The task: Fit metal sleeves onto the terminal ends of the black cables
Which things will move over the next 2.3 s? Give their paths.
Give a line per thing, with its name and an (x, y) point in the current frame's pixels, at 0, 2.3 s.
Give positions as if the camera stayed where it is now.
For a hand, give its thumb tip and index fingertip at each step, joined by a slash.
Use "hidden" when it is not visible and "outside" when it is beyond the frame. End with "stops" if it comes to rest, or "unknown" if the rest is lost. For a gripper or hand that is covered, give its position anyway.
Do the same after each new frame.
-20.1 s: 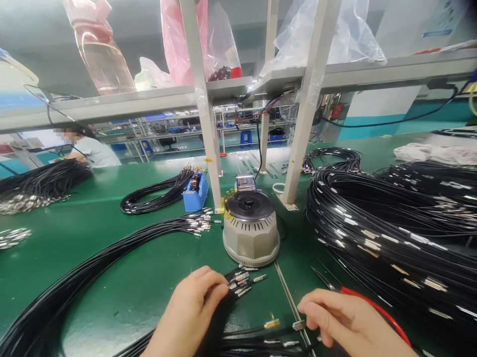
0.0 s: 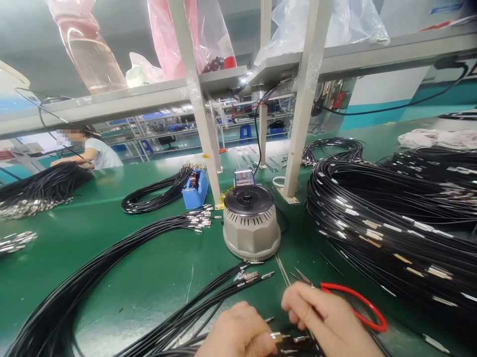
left hand: (279, 334)/outside (256, 281)/(255, 271)
right hand: (288, 282)/(292, 308) (254, 242)/(250, 200)

